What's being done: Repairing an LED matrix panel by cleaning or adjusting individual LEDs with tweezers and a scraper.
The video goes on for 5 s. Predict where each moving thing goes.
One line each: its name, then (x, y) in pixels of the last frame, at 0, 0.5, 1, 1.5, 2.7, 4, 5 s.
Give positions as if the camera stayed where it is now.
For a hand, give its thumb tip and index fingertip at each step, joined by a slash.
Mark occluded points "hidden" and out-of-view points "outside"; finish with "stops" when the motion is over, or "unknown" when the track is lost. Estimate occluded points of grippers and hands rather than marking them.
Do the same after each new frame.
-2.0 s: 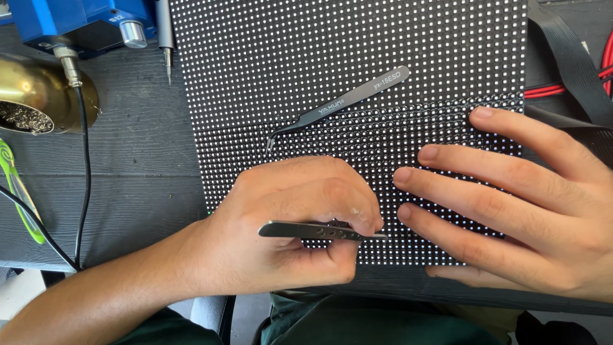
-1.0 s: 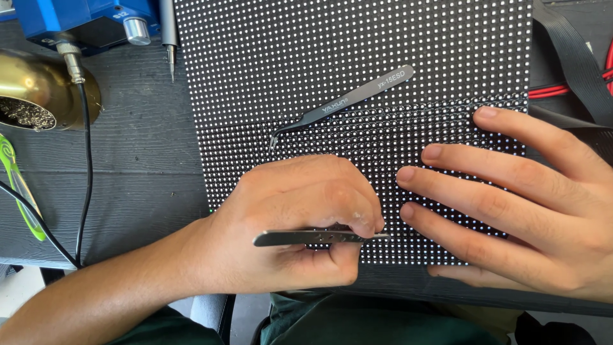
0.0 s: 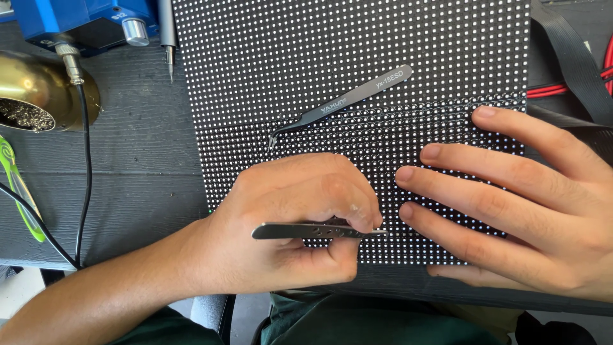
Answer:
silver perforated tweezers: (317, 231) (317, 236) (317, 242) (314, 242) (312, 243) (311, 250) (311, 251)
left hand: (352, 222)/(361, 229) (352, 224)/(360, 234) (351, 221)/(363, 238) (348, 224)/(355, 236) (341, 220)/(349, 236) (342, 227)/(350, 240) (342, 226)/(350, 241)
right hand: (429, 276)/(403, 207) (429, 276)/(403, 207) (424, 275)/(402, 205) (417, 271)/(395, 205) stops

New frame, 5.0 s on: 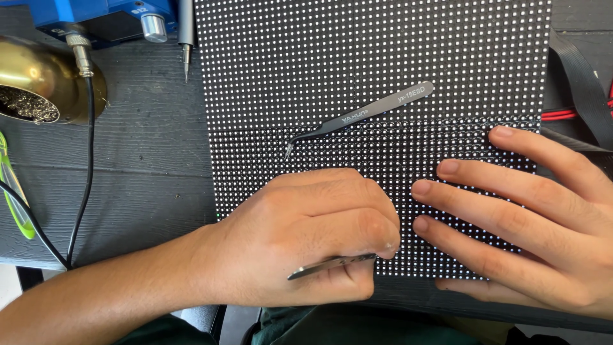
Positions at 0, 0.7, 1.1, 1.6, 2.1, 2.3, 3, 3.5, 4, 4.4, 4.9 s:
silver perforated tweezers: (340, 262) (340, 263) (338, 269) (338, 266) (338, 266) (338, 267) (335, 284) (335, 292) stops
left hand: (371, 237)/(382, 254) (371, 238)/(382, 256) (371, 239)/(381, 253) (371, 240)/(380, 243) (371, 238)/(380, 242) (371, 238)/(384, 241) (381, 237)/(385, 259) (383, 240)/(391, 259) (381, 236)/(387, 261) (386, 242)/(390, 265) (391, 240)/(393, 262)
right hand: (437, 285)/(416, 216) (436, 286)/(416, 218) (439, 289)/(417, 219) (437, 288)/(416, 219) (437, 288)/(416, 219) (439, 290)/(416, 219) (444, 290)/(420, 218) (447, 293)/(422, 218) (449, 293)/(421, 218) stops

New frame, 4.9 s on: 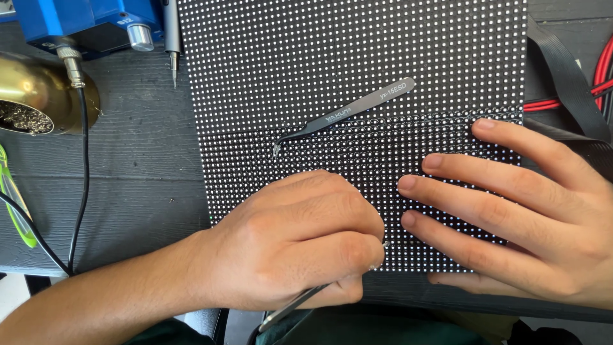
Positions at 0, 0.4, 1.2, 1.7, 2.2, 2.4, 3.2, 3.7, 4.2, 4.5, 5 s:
silver perforated tweezers: (314, 290) (316, 285) (320, 273) (333, 236) (332, 237) (331, 238) (331, 239) (331, 242) (330, 251) stops
left hand: (366, 235)/(369, 256) (362, 234)/(368, 255) (368, 243)/(373, 256) (366, 238)/(377, 229) (366, 236)/(377, 235) (363, 236)/(375, 237) (363, 236)/(370, 236) (362, 231)/(370, 240) (368, 244)/(369, 250) (368, 249)/(369, 250) (368, 238)/(369, 249)

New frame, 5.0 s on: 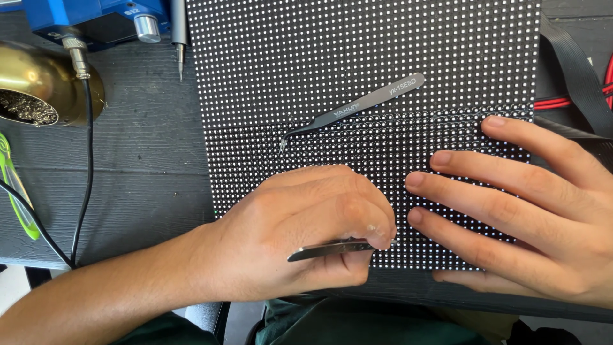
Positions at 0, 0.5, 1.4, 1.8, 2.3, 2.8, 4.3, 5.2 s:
silver perforated tweezers: (340, 247) (331, 246) (289, 172) (268, 173) (219, 135) outside (250, 134) (328, 213)
black curved tweezers: (353, 107) (353, 107) (354, 107) (346, 97) stops
left hand: (378, 234)/(380, 245) (364, 230)/(366, 241) (348, 193)/(344, 173) (326, 187)/(322, 159) (308, 143)/(276, 86) outside (308, 178)/(358, 135) (332, 237)/(342, 239)
right hand: (433, 278)/(409, 212) (430, 282)/(410, 213) (433, 289)/(413, 218) outside/(414, 282) outside/(444, 292) (504, 308)/(506, 266) unknown

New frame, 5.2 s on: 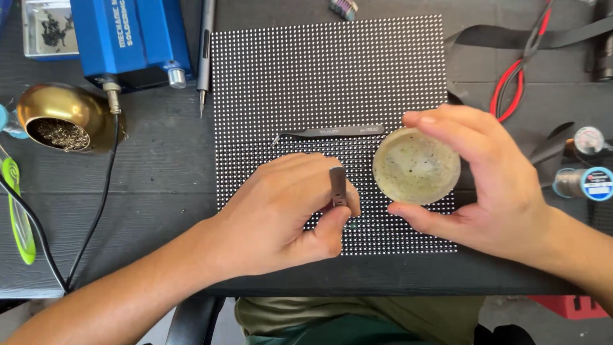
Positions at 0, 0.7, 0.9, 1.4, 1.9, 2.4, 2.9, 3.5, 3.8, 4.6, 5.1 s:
silver perforated tweezers: (339, 195) (341, 194) (342, 192) (346, 197) (344, 193) (347, 201) (341, 204) (362, 254) (337, 215) (333, 195) (339, 212)
left hand: (343, 208)/(348, 212) (341, 202)/(352, 202) (344, 200)/(351, 203) (347, 203)/(351, 207) (348, 205)/(353, 209) (345, 205)/(343, 212) (344, 207)/(349, 217) (339, 293)/(365, 277) (344, 224)/(347, 223) (348, 205)/(361, 205) (365, 213)/(374, 208)
right hand: (392, 208)/(425, 123) (396, 205)/(421, 122) (397, 202)/(420, 123) (396, 205)/(414, 125) (395, 206)/(413, 124) (394, 203)/(412, 124) (391, 202)/(411, 125) (386, 272)/(389, 258) (418, 300)/(415, 281) (423, 201)/(444, 155) (406, 192)/(427, 145)

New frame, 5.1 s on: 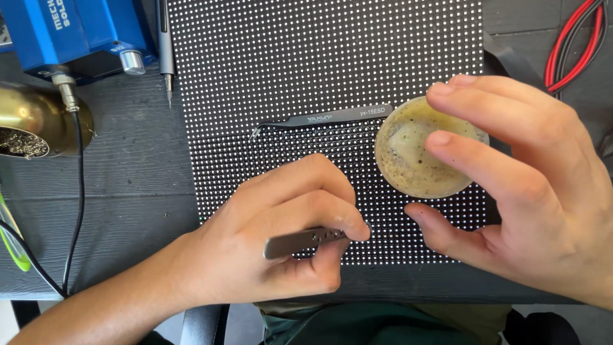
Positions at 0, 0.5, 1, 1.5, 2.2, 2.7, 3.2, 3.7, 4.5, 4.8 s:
left hand: (349, 239)/(361, 232) (349, 237)/(368, 238) (348, 231)/(373, 236) (343, 228)/(371, 235) (339, 228)/(373, 238) (340, 229)/(371, 237) (336, 230)/(370, 239) (340, 229)/(369, 237) (335, 232)/(365, 242) (334, 233)/(361, 240)

